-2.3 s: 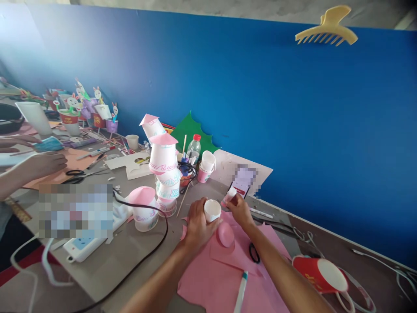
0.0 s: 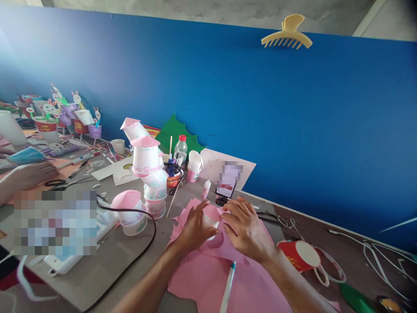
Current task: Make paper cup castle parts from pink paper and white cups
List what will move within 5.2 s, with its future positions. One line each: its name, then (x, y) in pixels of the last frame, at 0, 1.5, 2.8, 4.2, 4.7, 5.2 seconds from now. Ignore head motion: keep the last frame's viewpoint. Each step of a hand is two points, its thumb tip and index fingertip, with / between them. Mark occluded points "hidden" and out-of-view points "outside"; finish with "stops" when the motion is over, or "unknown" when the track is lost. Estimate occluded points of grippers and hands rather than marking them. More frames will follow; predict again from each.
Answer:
white paper cup: (210, 226) (214, 227) (207, 217) (118, 200) stops
pink paper cone roof: (212, 214) (218, 219) (210, 206) (112, 186) (113, 189) (112, 189)
left hand: (212, 229)/(208, 202) (218, 238)/(216, 215) (217, 219)/(209, 204) (123, 197)/(115, 190) (120, 202)/(113, 192) (103, 206)/(85, 185)
right hand: (228, 221)/(220, 221) (218, 218)/(215, 194) (246, 251)/(243, 233) unknown

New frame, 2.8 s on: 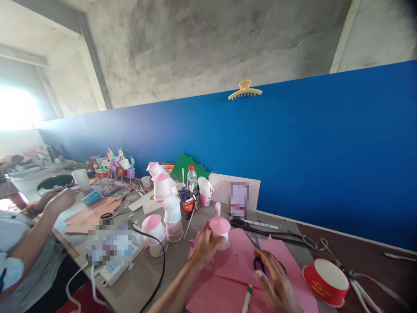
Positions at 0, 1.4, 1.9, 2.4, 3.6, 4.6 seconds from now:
white paper cup: (220, 237) (148, 223) stops
pink paper cone roof: (220, 225) (145, 211) stops
left hand: (226, 236)/(219, 223) (151, 219)/(146, 214) (149, 224)/(145, 217) (139, 225)/(130, 211) (210, 239)/(212, 245) (210, 251)/(209, 237)

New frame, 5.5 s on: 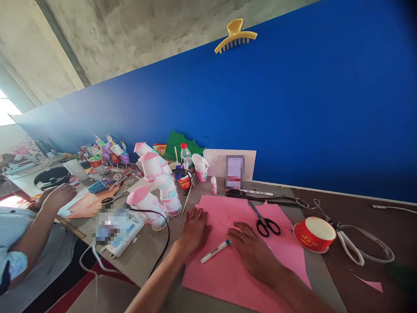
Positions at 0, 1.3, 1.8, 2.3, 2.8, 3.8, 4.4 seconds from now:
white marker with teal band: (216, 251) (246, 250) (252, 242) (260, 234) (262, 233) (266, 245) (256, 250)
left hand: (208, 225)/(209, 215) (206, 213)/(210, 213) (210, 214)/(213, 215) (238, 225)/(238, 213) (235, 218)/(238, 210) (225, 227)/(232, 228) (337, 252)/(324, 207)
right hand: (239, 245)/(224, 238) (240, 248)/(233, 231) (247, 242)/(242, 225) (262, 239)/(251, 227) (259, 234)/(255, 222) (255, 237)/(249, 229) (260, 244)/(250, 240)

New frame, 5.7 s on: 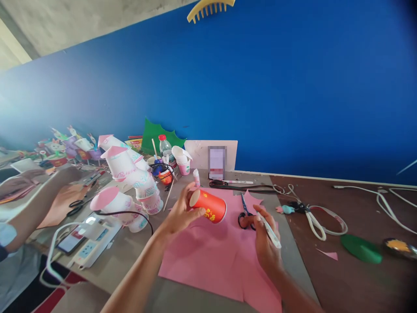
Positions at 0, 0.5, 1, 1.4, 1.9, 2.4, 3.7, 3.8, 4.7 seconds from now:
white marker with teal band: (268, 230) (266, 230) (268, 227) (266, 227) (260, 225) (254, 222) (240, 235) (240, 235) (244, 233)
red paper cup: (208, 205) (213, 224) (221, 230) (222, 231) (222, 231) (223, 232) (224, 231) (224, 231) (231, 230)
left hand: (205, 208)/(198, 185) (210, 229)/(203, 209) (227, 242)/(221, 215) (231, 247)/(225, 217) (230, 246)/(226, 218) (229, 247)/(227, 218) (217, 238)/(223, 215) (211, 228)/(218, 214) (207, 229)/(215, 223)
right hand: (258, 215)/(252, 208) (256, 218)/(245, 222) (259, 215)/(249, 217) (256, 216)/(246, 218) (253, 216)/(245, 211) (245, 213)/(240, 211) (221, 237)/(225, 217) (222, 238)/(225, 217) (227, 235)/(233, 216)

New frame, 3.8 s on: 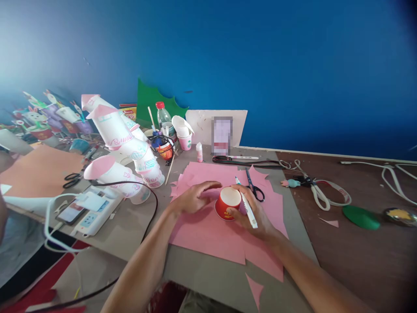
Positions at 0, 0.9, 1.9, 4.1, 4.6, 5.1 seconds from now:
white marker with teal band: (247, 205) (252, 203) (249, 208) (251, 197) (256, 206) (282, 191)
red paper cup: (228, 203) (232, 201) (230, 205) hidden (232, 195) (239, 203)
left hand: (216, 199)/(223, 186) (210, 201)/(218, 195) (209, 191)/(217, 188) unknown
right hand: (228, 208)/(231, 189) (234, 205)/(240, 187) (229, 211)/(235, 191) (243, 199)/(242, 196) (250, 199)/(241, 195) (266, 181)/(253, 184)

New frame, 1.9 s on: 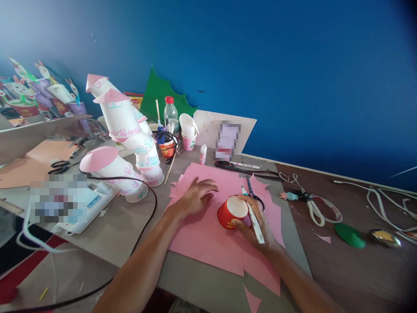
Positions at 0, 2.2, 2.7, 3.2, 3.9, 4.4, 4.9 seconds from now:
white marker with teal band: (253, 217) (253, 206) (258, 216) (286, 203) (295, 227) (258, 250) (252, 251)
red paper cup: (233, 212) hidden (236, 203) (246, 212) (238, 221) (236, 222) (235, 221)
right hand: (232, 219)/(238, 199) (246, 207)/(243, 204) (252, 207)/(243, 203) (271, 192)/(257, 193) (274, 220)/(268, 222) (245, 247)/(235, 241) (243, 246)/(234, 243)

